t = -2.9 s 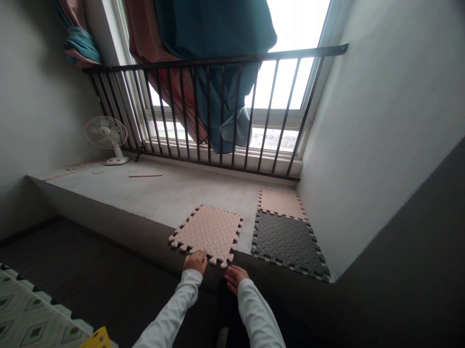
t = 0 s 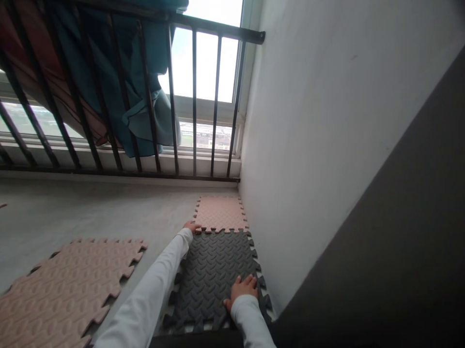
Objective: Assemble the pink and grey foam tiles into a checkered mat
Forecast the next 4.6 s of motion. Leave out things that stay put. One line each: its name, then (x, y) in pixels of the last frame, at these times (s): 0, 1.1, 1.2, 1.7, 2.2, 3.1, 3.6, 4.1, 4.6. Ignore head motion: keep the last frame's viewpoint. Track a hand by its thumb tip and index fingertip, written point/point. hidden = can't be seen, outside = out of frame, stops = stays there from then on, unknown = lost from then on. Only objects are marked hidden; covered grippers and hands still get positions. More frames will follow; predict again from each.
pink foam tile: (220, 213) outside outside outside outside hidden outside outside outside
left hand: (200, 225)/(198, 220) outside outside/(15, 343) (31, 344)/(42, 327) outside outside outside/(22, 345) outside outside
right hand: (226, 306)/(240, 276) (205, 292)/(211, 278) (180, 307)/(186, 291) outside/(185, 347) unknown

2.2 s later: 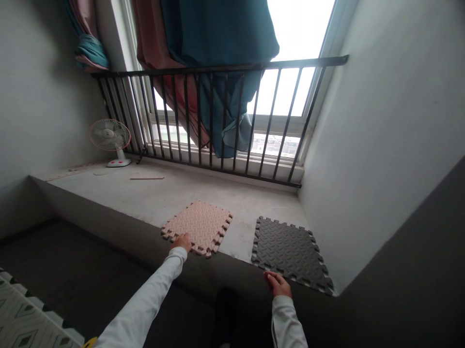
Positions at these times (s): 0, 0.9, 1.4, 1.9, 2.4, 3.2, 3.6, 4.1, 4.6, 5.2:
pink foam tile: (198, 225) (200, 227) (200, 226) (201, 224) (181, 220) (179, 220) (181, 220) (175, 235) stops
dark grey foam tile: (288, 251) (288, 251) (288, 251) (288, 251) (288, 251) (286, 247) (278, 256) (278, 257) (274, 245) (183, 202)
left hand: (189, 242)/(189, 238) (194, 245)/(194, 242) (192, 248)/(192, 240) (190, 246)/(190, 240) (171, 239)/(169, 236) (169, 244)/(169, 243) (175, 241)/(176, 238) (266, 282)/(263, 275) (251, 244)/(249, 242) (160, 202)/(155, 197)

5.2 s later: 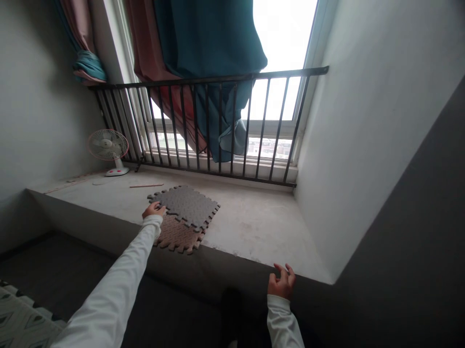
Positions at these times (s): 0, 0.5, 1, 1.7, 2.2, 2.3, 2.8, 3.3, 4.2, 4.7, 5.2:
dark grey foam tile: (185, 206) (173, 223) (176, 224) (179, 225) (180, 225) (179, 225) (179, 225) (223, 234) (267, 248) (279, 242) (281, 243)
left hand: (164, 207)/(158, 202) (185, 248)/(182, 244) (190, 248)/(189, 245) (190, 249)/(192, 246) (193, 255)/(191, 248) (194, 253)/(191, 247) (191, 250)/(193, 249) (251, 263)/(254, 262) (234, 264)/(243, 260) (250, 251)/(257, 252) (252, 249)/(258, 252)
right hand: (275, 274)/(274, 264) (269, 272)/(267, 264) (268, 272)/(266, 264) (267, 272)/(265, 265) (267, 272)/(264, 266) (267, 272)/(264, 267) (267, 273)/(263, 268) (274, 272)/(271, 265) stops

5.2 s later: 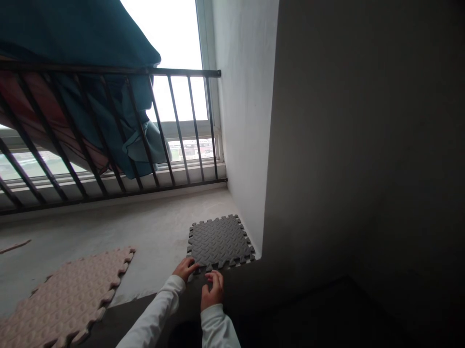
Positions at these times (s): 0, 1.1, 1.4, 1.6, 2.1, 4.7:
pink foam tile: (64, 295) (64, 295) (64, 295) (64, 295) (63, 301) (157, 260)
left hand: (190, 267)/(198, 265) (194, 274)/(202, 270) (190, 287)/(200, 269) (147, 296)/(153, 277) (86, 336)/(95, 316) (189, 279)/(191, 268)
right hand: (208, 288)/(204, 277) (207, 288)/(204, 278) (228, 277)/(228, 265) (241, 263)/(242, 252) (239, 259)/(239, 254) (234, 248)/(237, 252)

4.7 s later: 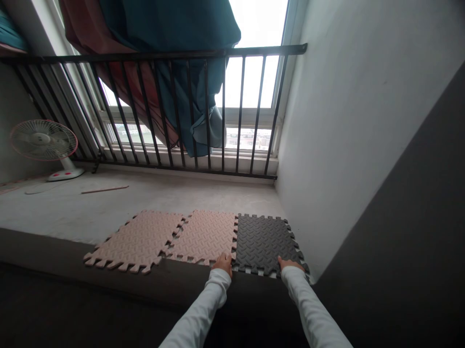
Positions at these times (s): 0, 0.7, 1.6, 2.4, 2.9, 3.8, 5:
left hand: (229, 267)/(232, 257) (230, 267)/(231, 256) (232, 266)/(232, 262) (235, 257)/(236, 245) (236, 247)/(235, 236) (232, 235)/(237, 228) (239, 228)/(239, 220)

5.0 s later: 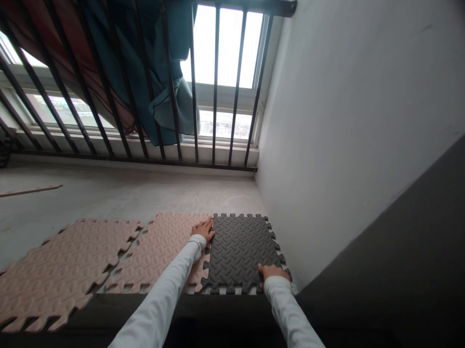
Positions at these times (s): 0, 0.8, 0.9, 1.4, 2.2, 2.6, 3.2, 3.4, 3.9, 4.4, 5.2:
pink foam tile: (62, 269) (57, 269) (61, 266) (51, 268) (237, 220) (235, 217) (237, 198) stops
left hand: (214, 232)/(215, 221) (111, 286)/(112, 277) (83, 307)/(85, 299) (91, 279)/(88, 278) (188, 264)/(175, 245) (185, 268)/(172, 249) (183, 273)/(174, 250) stops
right hand: (263, 284)/(259, 268) (260, 275)/(258, 267) (260, 275)/(258, 267) (275, 293)/(273, 281) (259, 303)/(261, 282) (229, 249)/(243, 233) (227, 215)/(242, 209) unknown

